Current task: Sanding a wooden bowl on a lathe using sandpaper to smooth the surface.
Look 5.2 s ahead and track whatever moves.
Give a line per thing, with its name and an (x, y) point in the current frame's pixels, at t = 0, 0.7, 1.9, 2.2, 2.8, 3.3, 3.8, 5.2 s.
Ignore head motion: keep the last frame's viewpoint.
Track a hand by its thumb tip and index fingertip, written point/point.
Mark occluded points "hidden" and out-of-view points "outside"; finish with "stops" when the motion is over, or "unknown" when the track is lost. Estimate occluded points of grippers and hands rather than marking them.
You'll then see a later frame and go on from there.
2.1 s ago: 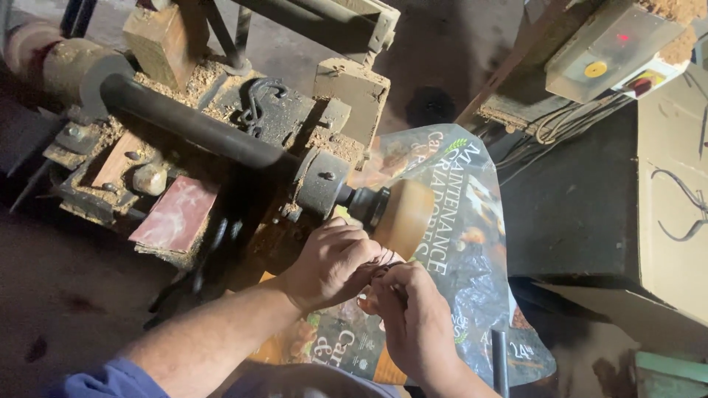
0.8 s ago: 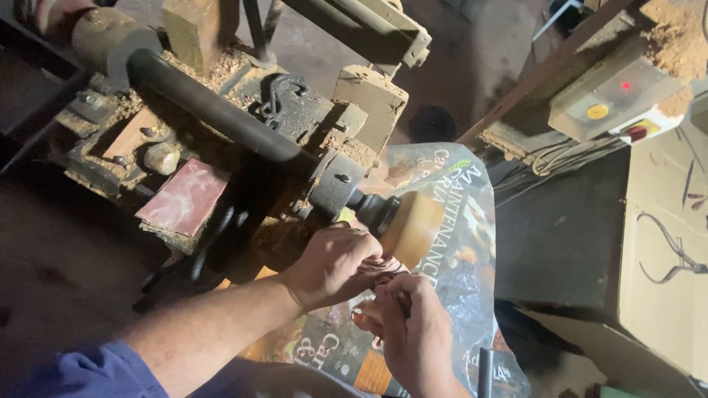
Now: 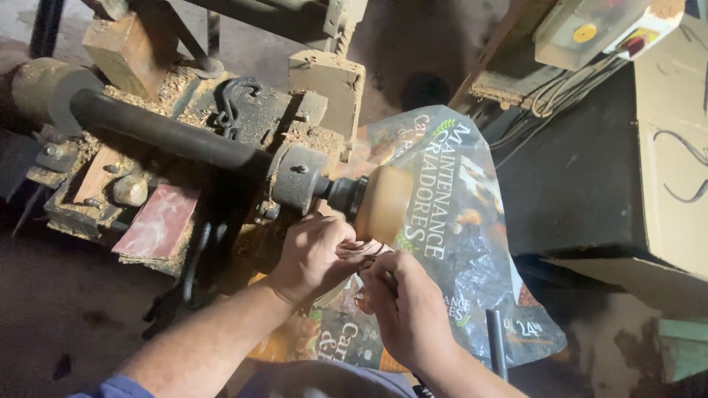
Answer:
crumpled reddish sanding cloth: (364, 259) (355, 259) (323, 259) (328, 258) (324, 264) (319, 268) (322, 267) (351, 258)
left hand: (374, 253)/(347, 242) (356, 242)/(340, 248) (307, 244)/(310, 256) (316, 231)/(312, 238) (312, 234)/(302, 244) (309, 235)/(299, 245) (318, 243)/(314, 245) (329, 247)/(324, 265)
right hand: (369, 277)/(379, 284) (360, 278)/(368, 280) (341, 276)/(348, 279) (337, 282)/(346, 284) (331, 290)/(337, 291) (328, 291)/(332, 290) (324, 292)/(331, 290) (338, 296)/(352, 299)

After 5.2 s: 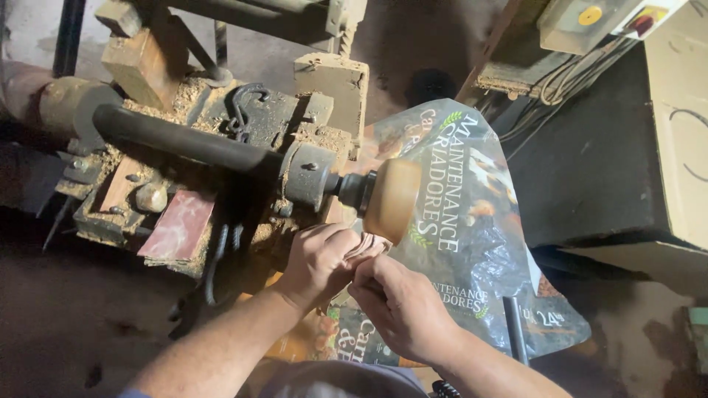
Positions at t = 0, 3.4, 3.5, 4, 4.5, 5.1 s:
crumpled reddish sanding cloth: (367, 251) (398, 273) (402, 307) (424, 301) (423, 296) (425, 306)
left hand: (345, 241)/(341, 260) (377, 314)/(363, 311) (383, 325)/(367, 329) (422, 327)/(431, 321) (398, 306)/(409, 291) (412, 293)/(421, 290)
right hand: (357, 289)/(370, 291) (411, 263)/(412, 277) (413, 263)/(414, 285) (426, 266)/(427, 271) (429, 267)/(424, 269) (427, 271)/(425, 276)

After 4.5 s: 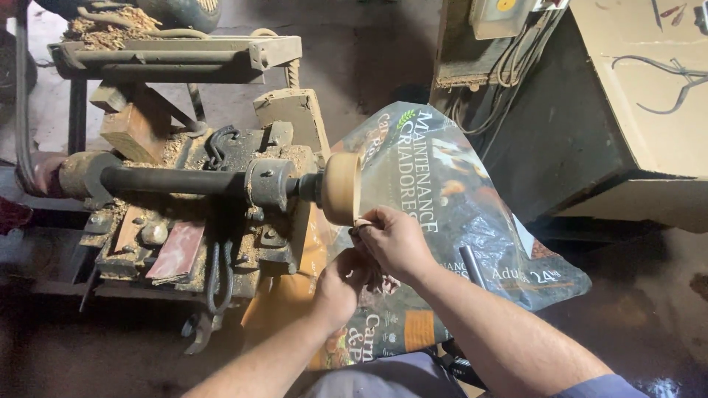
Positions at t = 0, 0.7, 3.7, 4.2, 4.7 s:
crumpled reddish sanding cloth: (371, 256) (368, 261) hidden hidden (352, 248)
left hand: (356, 273)/(365, 259) (355, 253)/(369, 252) unknown

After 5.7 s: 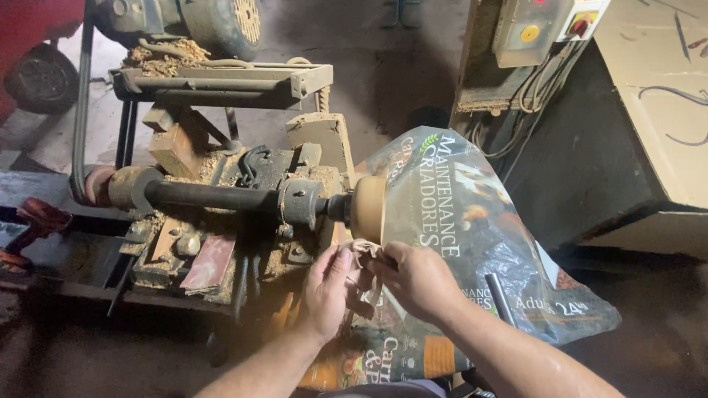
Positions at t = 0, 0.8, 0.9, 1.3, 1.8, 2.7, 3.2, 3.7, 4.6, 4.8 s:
crumpled reddish sanding cloth: (364, 271) (364, 266) (363, 264) (362, 263) (352, 263) (336, 270) (330, 264) (331, 265) (355, 250) (356, 251)
left hand: (347, 255)/(356, 245) (358, 235)/(353, 253) (356, 236)/(353, 252) (353, 233)/(353, 247) (345, 231)/(346, 241) (318, 242)/(319, 251) (327, 247)/(319, 256) (325, 244)/(316, 256) (357, 231)/(345, 239) (357, 231)/(346, 239)
right hand: (375, 264)/(389, 277) (369, 273)/(359, 278) (366, 271)/(357, 277) (351, 261)/(350, 270) (340, 260)/(344, 271) (342, 277)/(346, 279) (337, 275)/(344, 292) (340, 272)/(348, 288) (354, 258)/(353, 273) (356, 261)/(354, 274)

